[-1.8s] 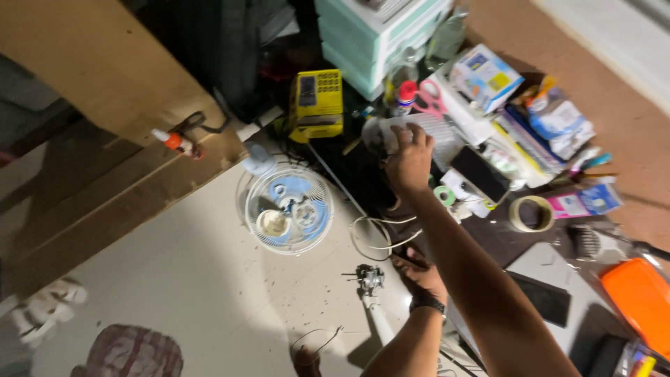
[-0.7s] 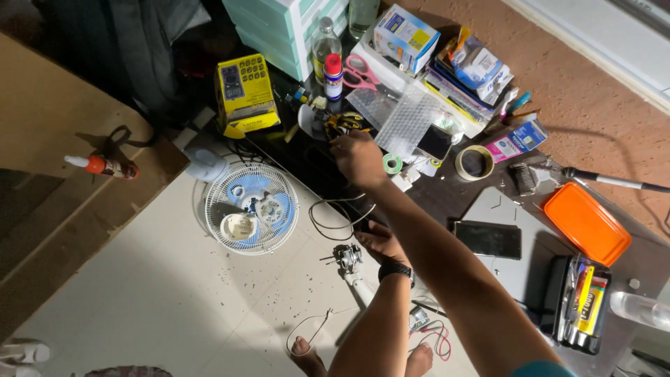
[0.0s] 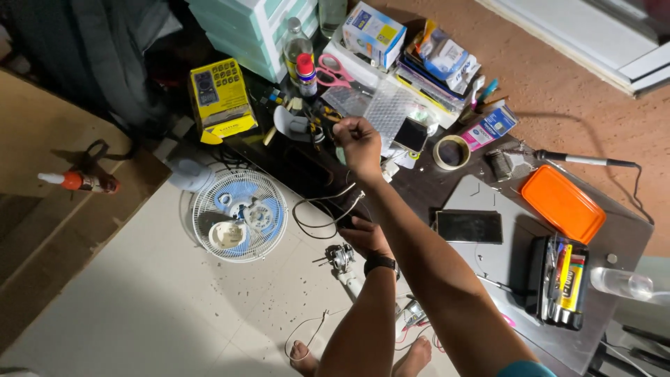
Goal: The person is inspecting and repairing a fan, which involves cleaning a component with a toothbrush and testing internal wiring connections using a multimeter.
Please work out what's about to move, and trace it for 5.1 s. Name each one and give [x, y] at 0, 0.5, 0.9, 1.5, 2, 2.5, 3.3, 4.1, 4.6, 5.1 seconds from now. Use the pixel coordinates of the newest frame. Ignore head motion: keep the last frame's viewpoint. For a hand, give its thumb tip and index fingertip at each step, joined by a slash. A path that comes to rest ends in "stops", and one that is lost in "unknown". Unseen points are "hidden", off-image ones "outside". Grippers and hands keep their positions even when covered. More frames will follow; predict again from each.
yellow and black cutting pliers: [329, 118] [353, 115] [359, 120] [396, 167] [415, 271] [389, 283] [373, 292] [381, 315] [354, 308] [359, 303]
white fan stand with motor and base: [353, 285] [353, 285] [353, 285] [353, 285] [353, 285] [353, 285] [353, 285] [366, 303] [361, 293] [361, 293]
left hand: [360, 218]/[342, 222] [354, 217]/[343, 219] [353, 216]/[340, 219] [350, 208]/[333, 212] [371, 223]/[373, 234] [345, 305]/[344, 304] [353, 303]/[348, 290] [346, 291]/[341, 278] [342, 285]/[331, 272] [344, 287]/[333, 272]
right hand: [334, 125]/[337, 124] [371, 123]/[368, 112] [375, 135]/[375, 108] [407, 176]/[396, 165] [428, 267]/[416, 271] [394, 280]/[391, 289] [373, 277]/[376, 282] [380, 295]/[377, 298] [356, 295]/[352, 296] [361, 290]/[356, 292]

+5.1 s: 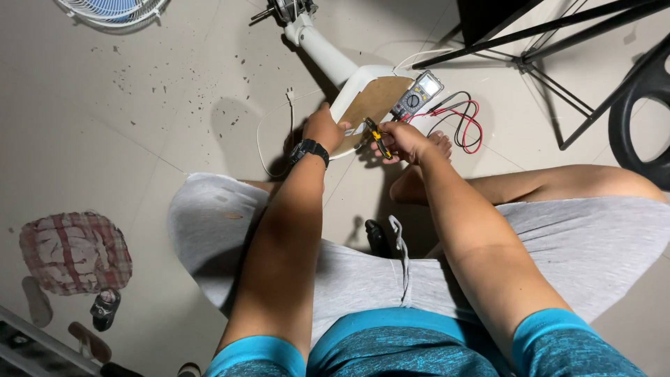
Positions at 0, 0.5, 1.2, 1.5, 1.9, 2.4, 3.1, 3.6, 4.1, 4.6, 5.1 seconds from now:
yellow and black cutting pliers: [377, 138] [374, 141] [369, 139] [363, 141] [358, 144] [350, 148] [350, 144] [351, 146] [350, 137] [347, 149] [345, 146]
white fan stand with motor and base: [351, 82] [350, 83] [347, 84] [345, 83] [337, 82] [331, 86] [331, 85] [333, 85] [328, 85] stops
left hand: [349, 125]/[328, 111] [347, 128]/[327, 111] [343, 128]/[324, 110] [339, 128]/[320, 109] [333, 133]/[310, 112] [341, 100]/[327, 88] [342, 99]/[328, 88] [341, 100]/[329, 89] [339, 99]/[327, 87] [335, 102]/[325, 90] [333, 102]/[322, 90]
right hand: [380, 124]/[375, 132] [376, 124]/[370, 136] [367, 130]/[367, 134] [363, 131]/[362, 136] [357, 132]/[354, 136] [352, 136]/[349, 141] [354, 131]/[343, 142] [353, 131]/[346, 141] [345, 139]/[347, 141] [350, 136]/[341, 142] [348, 133]/[337, 139]

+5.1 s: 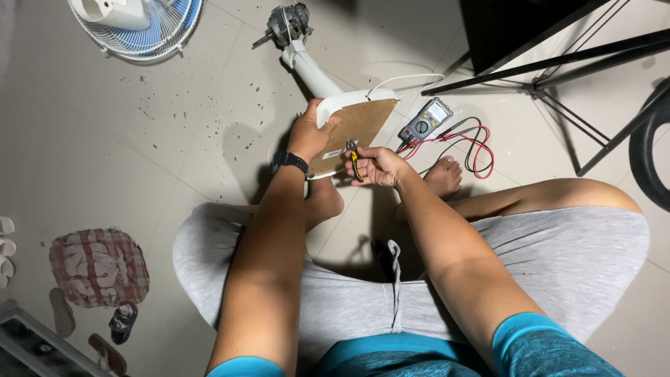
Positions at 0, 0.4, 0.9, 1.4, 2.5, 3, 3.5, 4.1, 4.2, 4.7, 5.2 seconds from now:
right hand: [357, 146]/[346, 152] [356, 147]/[352, 149] [349, 155]/[350, 154] [356, 146]/[348, 151] [354, 148]/[345, 154] [357, 144]/[346, 154] [347, 156]/[352, 148] [356, 146]/[345, 159] [357, 146]/[345, 158] [357, 142]/[346, 153] [348, 155]/[351, 151]

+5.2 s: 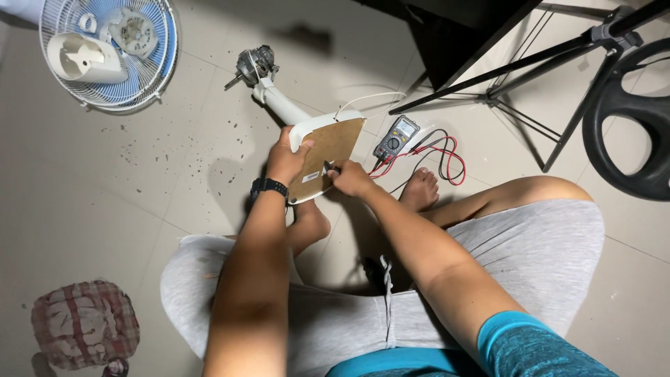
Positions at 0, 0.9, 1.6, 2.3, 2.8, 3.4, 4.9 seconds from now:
yellow and black cutting pliers: [332, 169] [333, 181] [333, 172] [353, 180] stops
white fan stand with motor and base: [307, 125] [305, 126] [307, 127] [325, 124] stops
left hand: [313, 141]/[300, 130] [314, 141]/[302, 132] [316, 142]/[303, 132] [336, 137]/[323, 123] [340, 138]/[327, 123] stops
right hand: [326, 177]/[329, 173] [331, 170]/[327, 168] [337, 180]/[336, 169] [353, 171]/[351, 169] [351, 170]/[350, 170] [357, 167]/[353, 166] [354, 166]/[351, 165]

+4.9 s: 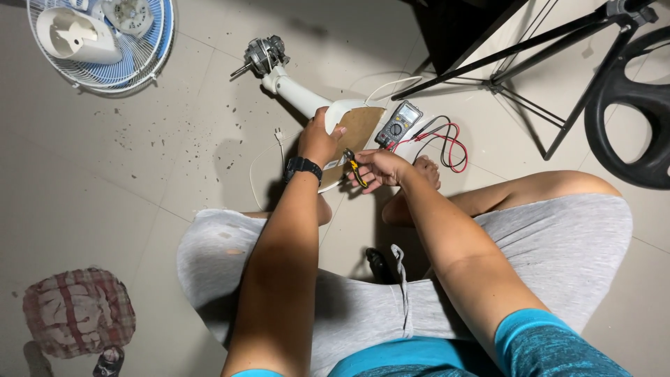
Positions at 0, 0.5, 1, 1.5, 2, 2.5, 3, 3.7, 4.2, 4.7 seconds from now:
yellow and black cutting pliers: [355, 169] [358, 168] [355, 160] [369, 161] [360, 152] [360, 157] [359, 161] [348, 165] [349, 165] [349, 152]
left hand: [343, 128]/[331, 112] [344, 127]/[332, 112] [342, 128]/[330, 113] [343, 127]/[332, 111] [346, 129]/[333, 113] [345, 129]/[331, 112] [324, 139]/[311, 121] stops
right hand: [356, 157]/[352, 156] [357, 154]/[354, 154] [355, 167]/[356, 152] [360, 151]/[359, 156] [349, 151]/[346, 155] [349, 162]/[353, 153] [355, 171]/[356, 157] [348, 159]/[345, 156] stops

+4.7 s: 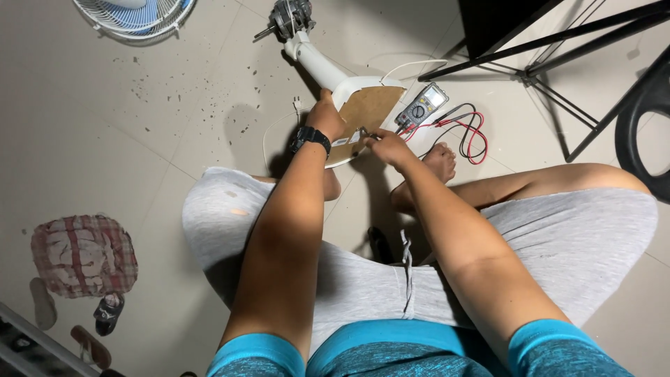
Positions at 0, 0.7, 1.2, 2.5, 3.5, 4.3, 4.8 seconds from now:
yellow and black cutting pliers: [370, 136] [363, 149] [364, 135] [361, 137] [363, 147] stops
right hand: [368, 141]/[368, 135] [364, 134]/[362, 144] [361, 140]/[365, 138] [358, 141]/[361, 132] [361, 134]/[358, 133] [359, 136]/[356, 142] [361, 135]/[358, 140]

